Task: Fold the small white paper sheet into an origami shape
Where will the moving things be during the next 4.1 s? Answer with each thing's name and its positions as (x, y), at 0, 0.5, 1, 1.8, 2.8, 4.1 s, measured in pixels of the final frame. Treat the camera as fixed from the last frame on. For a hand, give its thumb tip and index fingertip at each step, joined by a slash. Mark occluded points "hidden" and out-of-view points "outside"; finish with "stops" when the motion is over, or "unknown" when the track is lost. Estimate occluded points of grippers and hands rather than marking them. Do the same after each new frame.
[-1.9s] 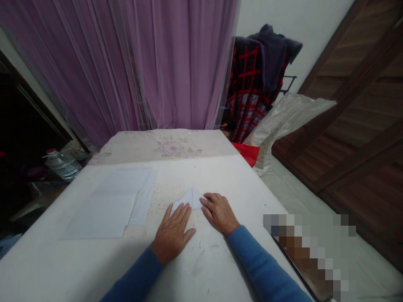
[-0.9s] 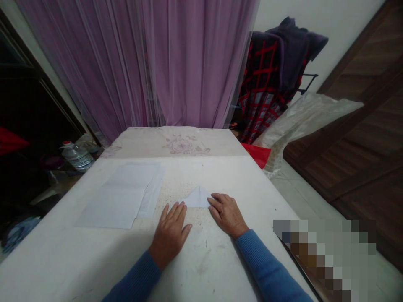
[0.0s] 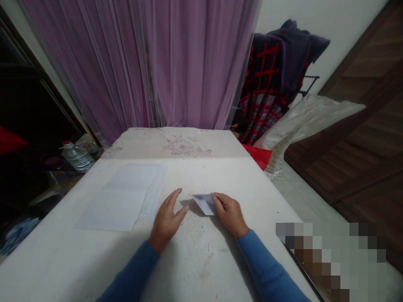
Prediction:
left hand: (184, 206)/(181, 190) (192, 201)/(181, 183) (190, 198)/(187, 187) (194, 202)/(181, 183) (202, 209)/(201, 201) (201, 192)/(200, 194)
right hand: (215, 198)/(209, 198) (210, 202)/(207, 208) (208, 203)/(204, 205) (207, 199)/(201, 198) (211, 193)/(208, 196) (206, 197)/(206, 204)

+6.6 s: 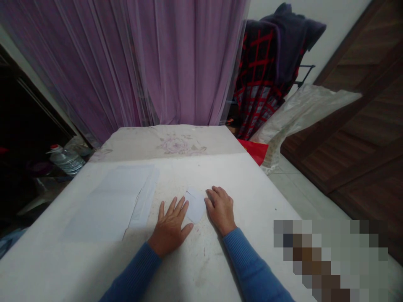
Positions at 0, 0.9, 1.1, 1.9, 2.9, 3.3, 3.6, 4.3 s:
small folded white paper: (195, 206) (195, 202) (198, 198) (190, 198) (189, 194) (188, 194) (191, 197) (193, 198)
left hand: (188, 224)/(188, 203) (183, 205)/(183, 203) (182, 203)/(184, 199) (180, 204)/(174, 198) (188, 204)/(184, 198) (184, 201)/(181, 200) (183, 201)/(179, 199) (183, 203)/(177, 192)
right hand: (207, 199)/(206, 192) (205, 202)/(204, 189) (210, 199)/(204, 193) (210, 201)/(203, 197) (193, 212)/(187, 208) (197, 209)/(192, 205) (211, 203)/(202, 196) (207, 201)/(206, 192)

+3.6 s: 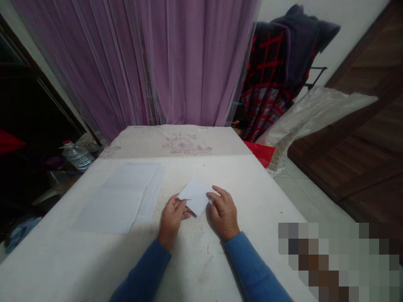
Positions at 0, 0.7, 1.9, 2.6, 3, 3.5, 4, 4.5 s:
small folded white paper: (196, 195) (198, 196) (198, 197) (195, 202) (194, 216) (191, 216) (194, 214) (194, 211)
right hand: (215, 203)/(207, 195) (212, 200)/(211, 192) (213, 198)/(211, 192) (207, 204)/(206, 188) (195, 199)/(190, 198) (196, 205)/(190, 202) (200, 202)/(199, 189) (208, 200)/(207, 190)

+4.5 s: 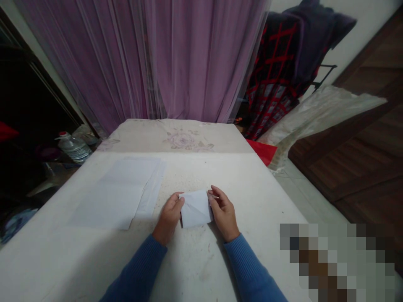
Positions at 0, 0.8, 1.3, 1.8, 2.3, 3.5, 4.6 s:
small folded white paper: (196, 208) (193, 212) (193, 213) (197, 213) (207, 219) (211, 219) (212, 211)
left hand: (188, 197)/(187, 197) (190, 198)/(194, 198) (192, 200)/(196, 199) (200, 206)/(201, 201) (201, 210)/(207, 206) (200, 223)/(205, 219) (203, 207)/(201, 207)
right hand: (210, 198)/(209, 188) (196, 208)/(195, 198) (196, 210)/(193, 198) (199, 213)/(200, 196) (213, 216)/(212, 198) (220, 212)/(215, 210) (220, 220)/(216, 222)

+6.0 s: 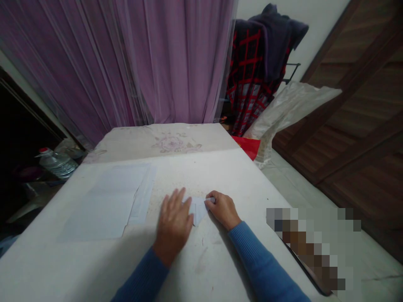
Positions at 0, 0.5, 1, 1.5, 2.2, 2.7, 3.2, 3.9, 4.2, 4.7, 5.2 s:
small folded white paper: (197, 208) (194, 205) (193, 208) (195, 210) (190, 208) (194, 210) (195, 211) (196, 208) (194, 213) (194, 221) (195, 221)
left hand: (188, 214)/(189, 199) (210, 246)/(204, 212) (204, 263)/(202, 228) (194, 245)/(196, 228) (189, 207)/(185, 194) (191, 209)/(184, 193) (187, 211)/(184, 195) (190, 223)/(193, 205) (193, 220)/(197, 216) (192, 217)/(195, 213) (192, 217)/(192, 210)
right hand: (209, 201)/(207, 200) (209, 201)/(209, 199) (212, 199)/(210, 199) (213, 205)/(211, 208) (208, 226)/(204, 229) (204, 230)/(201, 217) (203, 237)/(202, 212) (202, 221)/(203, 214) (200, 218)/(202, 211) (204, 208)/(200, 206) (201, 208)/(200, 208)

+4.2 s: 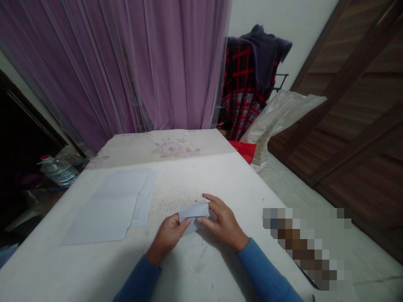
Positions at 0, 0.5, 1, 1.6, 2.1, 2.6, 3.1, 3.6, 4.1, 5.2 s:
small folded white paper: (194, 213) (194, 220) (195, 221) (196, 232) (194, 221) (191, 222) (191, 214) (190, 208) (195, 190) (193, 186)
left hand: (193, 219)/(197, 216) (192, 216)/(195, 214) (192, 217)/(192, 211) (190, 211)/(194, 212) (192, 219)/(195, 213) (192, 214)/(192, 206) (187, 209)/(187, 203) (187, 199)/(188, 195) (190, 189)/(188, 192) (191, 194)/(186, 184)
right hand: (200, 218)/(202, 212) (203, 207)/(200, 206) (200, 208)/(199, 209) (197, 214)/(196, 215) (199, 214)/(194, 210) (197, 214)/(194, 203) (203, 208)/(202, 201) (201, 200)/(200, 205) (203, 180)/(203, 181) (196, 190)/(192, 184)

